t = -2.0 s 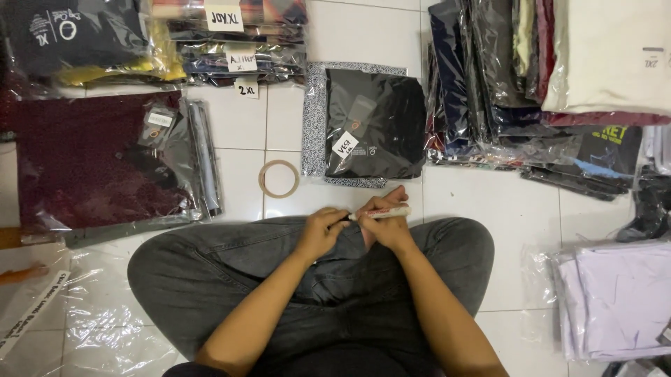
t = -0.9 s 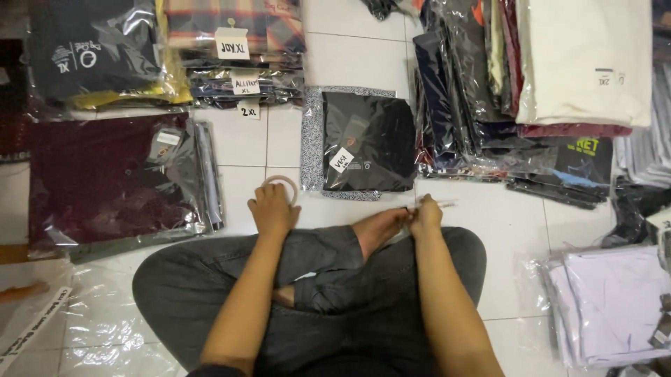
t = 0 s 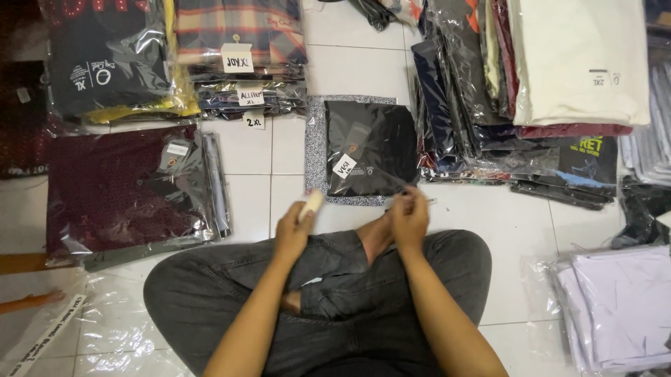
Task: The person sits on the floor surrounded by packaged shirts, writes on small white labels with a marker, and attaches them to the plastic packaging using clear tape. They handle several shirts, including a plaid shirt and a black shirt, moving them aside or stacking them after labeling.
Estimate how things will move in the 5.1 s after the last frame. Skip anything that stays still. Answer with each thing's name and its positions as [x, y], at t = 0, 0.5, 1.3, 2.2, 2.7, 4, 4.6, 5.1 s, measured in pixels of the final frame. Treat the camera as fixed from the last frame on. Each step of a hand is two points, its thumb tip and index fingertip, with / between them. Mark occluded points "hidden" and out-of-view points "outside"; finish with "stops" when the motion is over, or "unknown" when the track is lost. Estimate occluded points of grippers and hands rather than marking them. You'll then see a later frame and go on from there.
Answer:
roll of tape: [310, 207] [335, 234] [334, 227] [327, 240] [331, 243] [333, 245] [338, 246] [338, 245]
left hand: [313, 214]/[314, 209] [326, 226]/[327, 234] [315, 212]/[328, 218] [317, 214]/[332, 213] [321, 225]/[326, 232] [320, 223]/[324, 233] [329, 227]/[332, 239] [329, 226]/[332, 241]
right hand: [398, 199]/[405, 189] [351, 233]/[342, 221] [351, 234]/[352, 222] [333, 255]/[331, 236] [344, 238]/[333, 228] [346, 237]/[343, 235] [354, 232]/[350, 237] [355, 236]/[350, 237]

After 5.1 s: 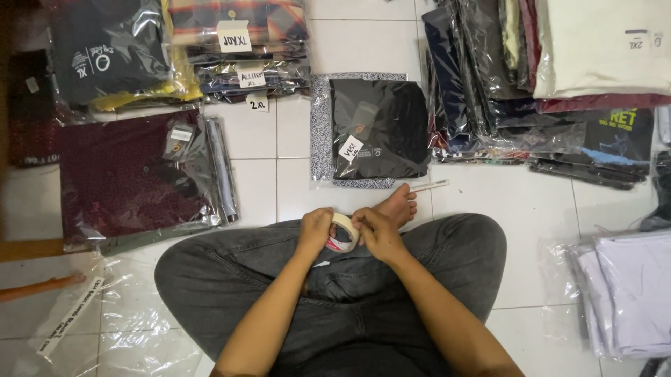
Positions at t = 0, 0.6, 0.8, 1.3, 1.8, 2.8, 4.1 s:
right hand: [359, 222]/[353, 223] [366, 219]/[359, 225] [355, 222]/[353, 201] [351, 229]/[344, 220] [348, 225]/[349, 224] [351, 228]/[349, 225] [353, 226]/[350, 218]

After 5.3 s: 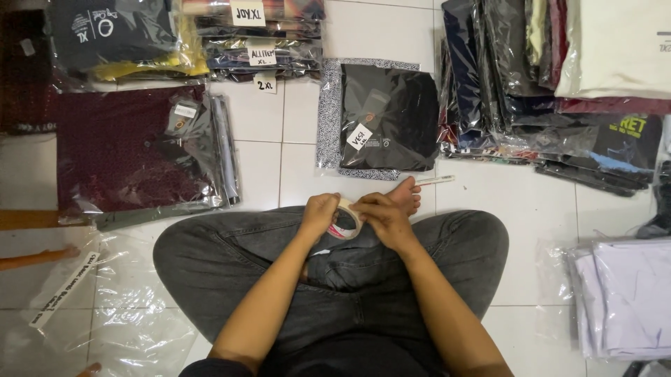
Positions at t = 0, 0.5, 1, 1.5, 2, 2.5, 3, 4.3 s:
roll of tape: [344, 219] [345, 220] [348, 217] [347, 213] [343, 207] [340, 208] [335, 210] [283, 184]
left hand: [337, 196]/[338, 211] [340, 193]/[339, 208] [340, 188]/[341, 210] [354, 214]/[340, 198] [359, 215]/[346, 225] [349, 216]/[346, 227] [350, 216]/[339, 230] [300, 185]/[292, 190]
right hand: [361, 213]/[352, 209] [364, 206]/[360, 212] [381, 198]/[377, 206] [360, 203]/[373, 200] [365, 202]/[366, 204] [357, 207]/[380, 170] [357, 213]/[356, 212] [400, 181]/[399, 180]

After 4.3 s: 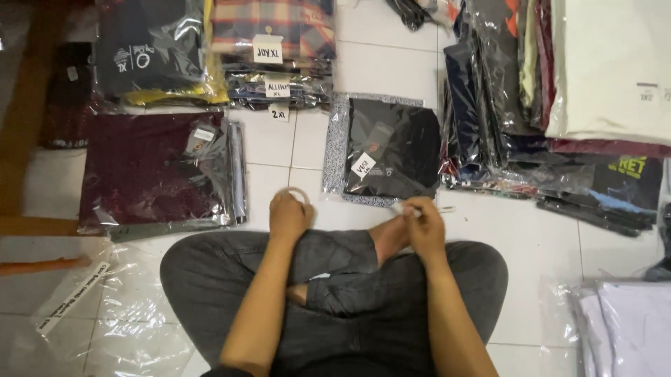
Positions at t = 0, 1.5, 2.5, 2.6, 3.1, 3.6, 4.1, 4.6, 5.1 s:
short strip of tape: [402, 208] [365, 217] [358, 161] [359, 161] [358, 158] [357, 160] [355, 162] stops
left hand: [308, 207]/[300, 211] [360, 225]/[358, 216] [356, 169]/[352, 170] [357, 171]/[352, 169] [354, 166]/[350, 165] [354, 168]/[349, 167] [352, 170]/[347, 169] [352, 178]/[346, 172] [350, 177]/[348, 175]
right hand: [404, 207]/[403, 206] [371, 214]/[376, 205] [364, 157]/[368, 155] [365, 155]/[370, 153] [364, 152]/[365, 150] [362, 154]/[363, 153] [361, 155]/[365, 155] [363, 162]/[365, 162] [367, 158]/[382, 127]

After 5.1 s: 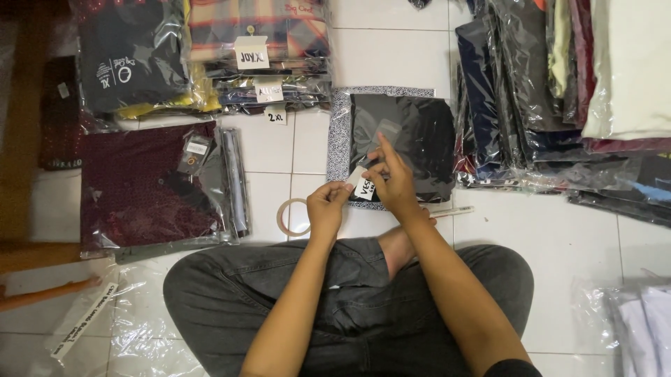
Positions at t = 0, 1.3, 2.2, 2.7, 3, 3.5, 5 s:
white handwritten VESI label: [363, 187] [360, 185] [361, 184] [358, 185] [357, 186] [357, 187] [371, 204]
short strip of tape: [355, 177] [354, 177] [354, 177] [353, 178] [352, 179] [352, 181] [366, 193]
left hand: [350, 188]/[348, 186] [351, 187]/[347, 185] [349, 187]/[346, 185] [351, 187]/[346, 185] [349, 187]/[345, 185] [349, 188]/[344, 186] [362, 203]/[358, 200]
right hand: [367, 169]/[382, 134] [368, 171]/[395, 135] [368, 172]/[392, 137] [365, 173]/[389, 138] [364, 173]/[388, 139] [359, 179]/[377, 141] [370, 192]/[374, 176]

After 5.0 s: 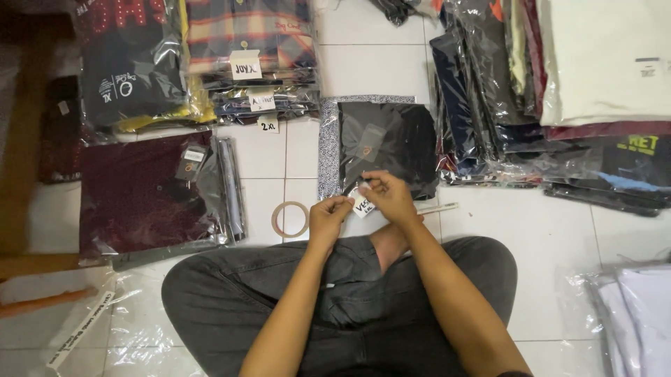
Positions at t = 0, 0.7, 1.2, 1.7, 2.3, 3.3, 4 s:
white handwritten VESI label: [363, 204] [363, 235] [381, 208] [385, 204] [386, 204] [383, 206] [387, 202]
short strip of tape: [358, 194] [362, 224] [381, 199] [386, 196] [387, 196] [384, 197] [389, 193]
left hand: [354, 202]/[350, 200] [354, 230]/[353, 227] [373, 205]/[371, 200] [366, 189]/[365, 184] [379, 201]/[381, 196] [376, 201]/[380, 198] [351, 190]/[336, 186]
right hand: [362, 193]/[364, 178] [363, 231]/[366, 221] [389, 211]/[403, 187] [394, 209]/[410, 195] [391, 208]/[399, 203] [376, 217]/[392, 195] [422, 188]/[443, 191]

